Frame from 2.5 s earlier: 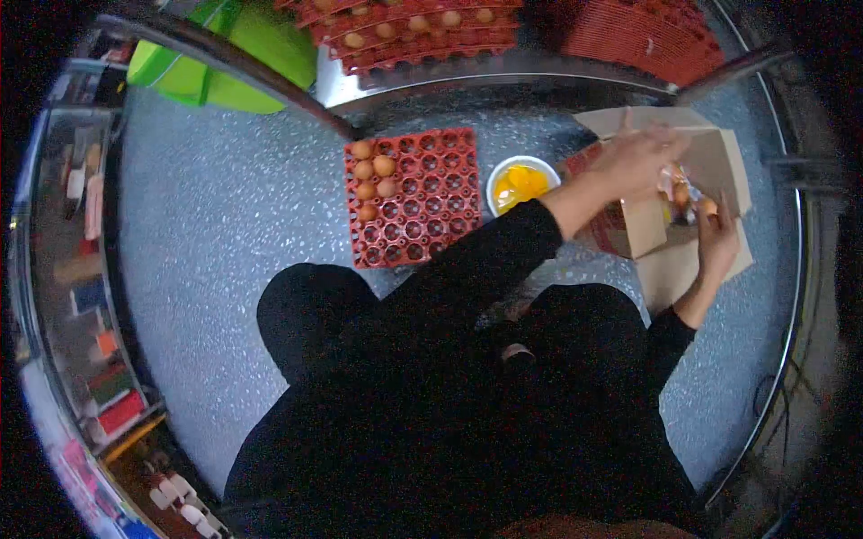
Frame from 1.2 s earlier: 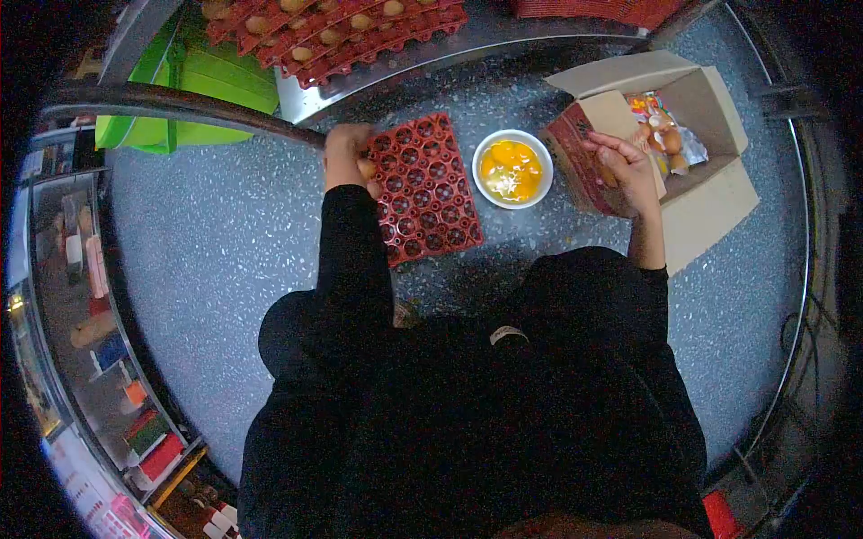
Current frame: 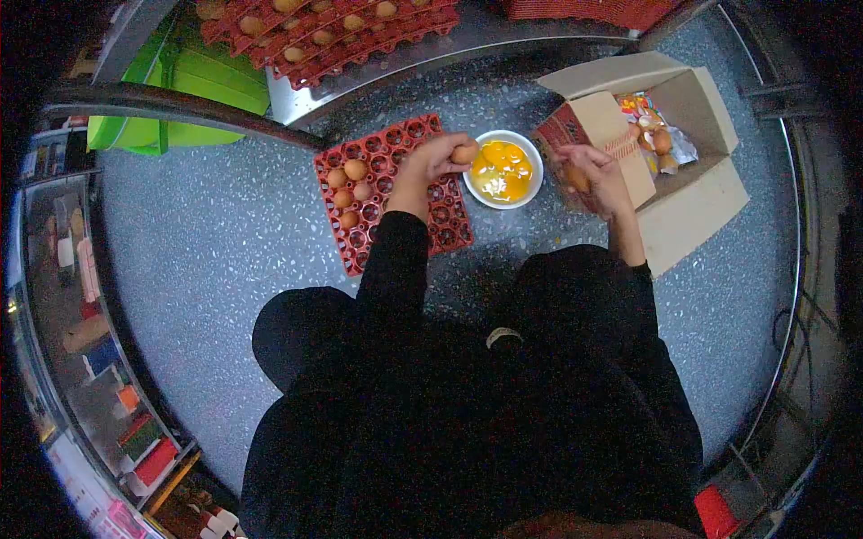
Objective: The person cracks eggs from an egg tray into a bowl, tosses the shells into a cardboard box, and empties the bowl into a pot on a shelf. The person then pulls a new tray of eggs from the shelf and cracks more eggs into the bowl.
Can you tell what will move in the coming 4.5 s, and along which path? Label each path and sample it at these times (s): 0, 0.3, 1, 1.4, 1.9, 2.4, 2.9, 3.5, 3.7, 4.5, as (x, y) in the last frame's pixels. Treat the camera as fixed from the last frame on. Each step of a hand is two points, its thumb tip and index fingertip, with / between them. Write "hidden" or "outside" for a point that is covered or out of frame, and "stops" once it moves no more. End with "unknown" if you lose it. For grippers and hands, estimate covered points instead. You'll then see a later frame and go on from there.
brown egg: (577, 177) (536, 161) (516, 159) (530, 172) hidden hidden hidden hidden hidden hidden
brown egg: (462, 154) (487, 160) (500, 166) (503, 169) (507, 160) (507, 162) (505, 161) (510, 160) (516, 153) hidden
left hand: (468, 135)/(474, 142) (490, 144)/(499, 147) (495, 140)/(516, 146) (509, 156)/(516, 155) (513, 173)/(502, 155) (510, 174)/(502, 154) (505, 174)/(500, 153) (504, 166)/(519, 152) (507, 161)/(527, 144) (390, 141)/(375, 137)
right hand: (570, 155)/(560, 149) (523, 161)/(524, 145) (510, 164)/(514, 142) (518, 160)/(517, 155) (512, 169)/(512, 160) (512, 174)/(513, 157) (512, 172)/(517, 156) (525, 178)/(523, 160) (529, 170)/(528, 151) (684, 146)/(689, 139)

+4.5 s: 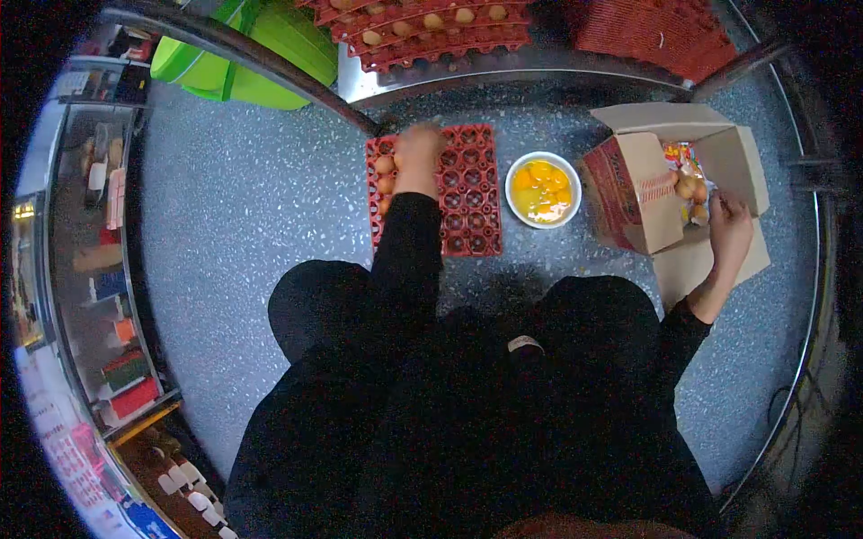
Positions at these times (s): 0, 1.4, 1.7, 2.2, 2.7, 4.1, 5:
brown egg: hidden (558, 187) (556, 188) (569, 198) hidden (727, 217) (476, 199)
brown egg: hidden (544, 188) (542, 188) (548, 185) (549, 183) (719, 190) hidden
left hand: (444, 139)/(431, 133) (543, 166)/(560, 173) (541, 159)/(565, 177) (550, 186)/(555, 181) (550, 193)/(547, 181) (700, 193)/(730, 156) (464, 67)/(462, 64)
right hand: (715, 195)/(722, 190) (556, 190)/(568, 170) (550, 193)/(555, 174) (558, 188)/(558, 181) (554, 193)/(559, 181) (719, 204)/(734, 192) (477, 205)/(470, 190)

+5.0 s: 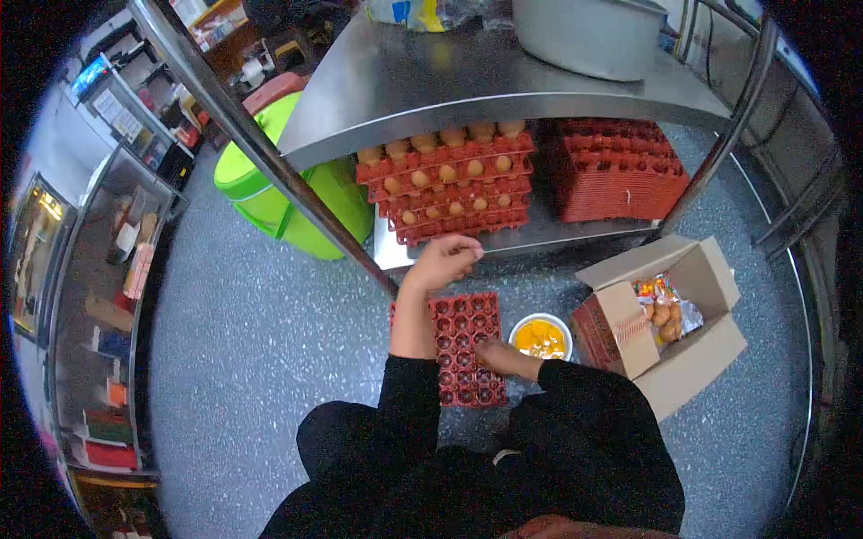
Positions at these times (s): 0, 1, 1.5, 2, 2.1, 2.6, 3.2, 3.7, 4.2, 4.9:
white bowl: (541, 341) hidden hidden (551, 314) (551, 314) outside outside outside outside (577, 93)
grey metal pot: (588, 32) hidden hidden (488, 46) (486, 46) (474, 28) (480, 27) (482, 32) (483, 25) (490, 43)

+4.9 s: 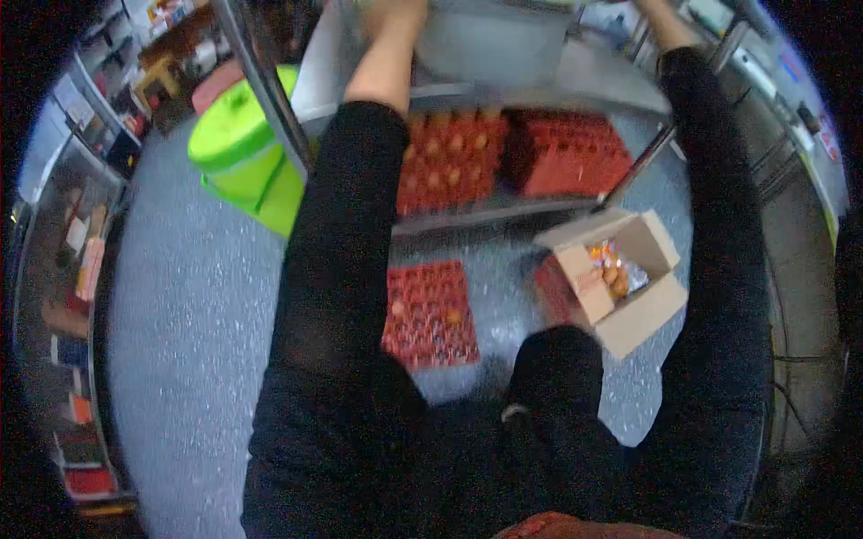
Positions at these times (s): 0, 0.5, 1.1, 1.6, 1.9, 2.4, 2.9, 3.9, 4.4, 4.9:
white bowl: (567, 94) (592, 188) (509, 322) (516, 316) stops
brown egg: (453, 317) (453, 317) (453, 317) (453, 317) (452, 314) (532, 302) (533, 309) (529, 326) hidden hidden
pale brown egg: (398, 309) (398, 309) (399, 305) (406, 303) (423, 290) (507, 311) (511, 315) stops
left hand: outside (438, 191)/(428, 174) (398, 308)/(399, 300) (407, 307)/(407, 289) (430, 293)/(427, 289) (507, 298)/(513, 306) (504, 298)/(520, 310) (518, 320)/(518, 315) stops
right hand: outside (616, 213)/(611, 205) (533, 323)/(535, 311) (470, 318)/(467, 307) (456, 321)/(453, 312) (526, 311)/(534, 292) (528, 319)/(533, 303) (523, 320)/(519, 316) stops

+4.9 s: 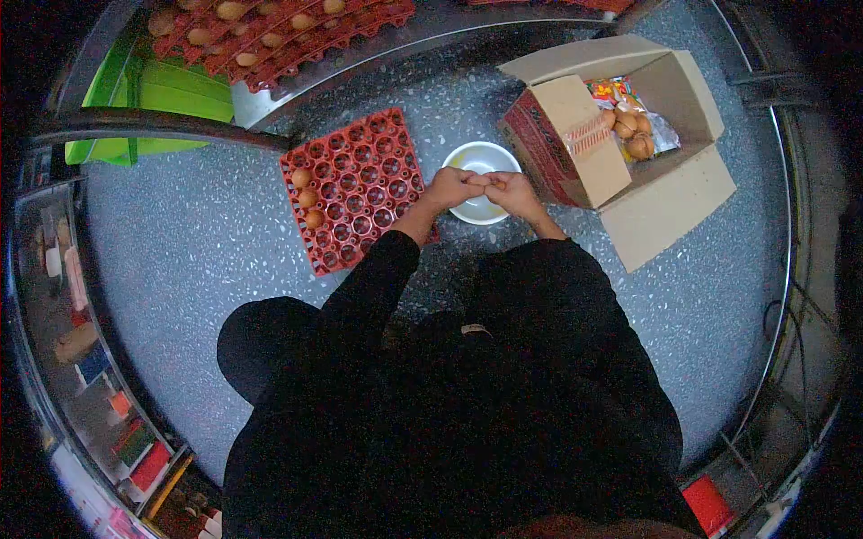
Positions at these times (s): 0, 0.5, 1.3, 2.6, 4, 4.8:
brown egg: (301, 177) (301, 177) (301, 177) (301, 177) (478, 179) (478, 178)
left hand: (484, 190)/(480, 181) (483, 193)/(482, 180) (482, 194)/(483, 177) (479, 85)/(469, 63) (472, 156)/(496, 164) (486, 176)/(490, 171)
right hand: (485, 188)/(483, 180) (487, 188)/(484, 180) (489, 186)/(487, 175) (660, 137)/(671, 130) (492, 184)/(497, 164) (500, 175)/(500, 168)

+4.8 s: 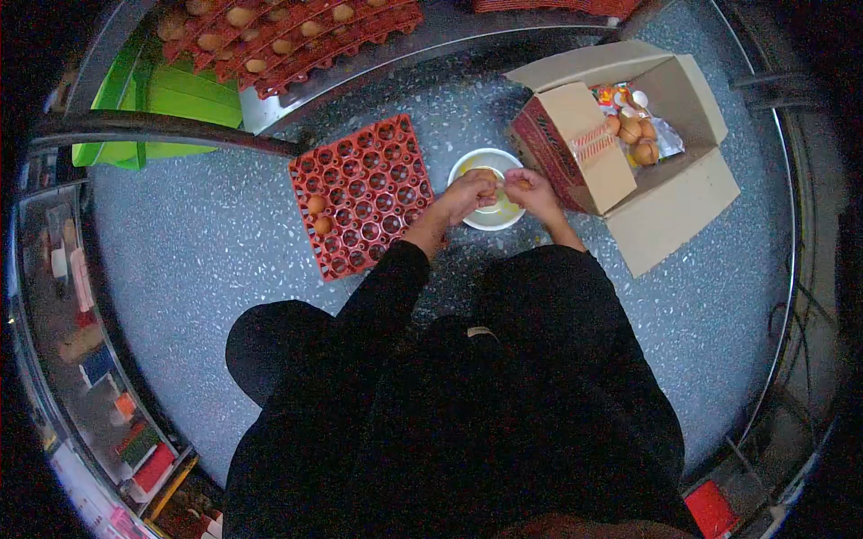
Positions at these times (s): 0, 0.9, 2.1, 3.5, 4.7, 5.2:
brown egg: (514, 193) hidden (613, 174) (513, 199) (515, 194) (516, 174)
brown egg: (485, 185) (487, 184) (585, 145) hidden hidden hidden
brown egg: (316, 205) (316, 205) (316, 205) hidden (489, 182) (475, 186)
left hand: (493, 182)/(498, 178) (495, 195)/(489, 183) (574, 162)/(600, 133) (342, 157)/(332, 162) (491, 177)/(500, 179) (488, 181)/(485, 176)
right hand: (507, 182)/(507, 174) (495, 195)/(497, 182) (602, 169)/(615, 142) (513, 188)/(504, 185) (511, 177)/(508, 176) (529, 158)/(510, 163)

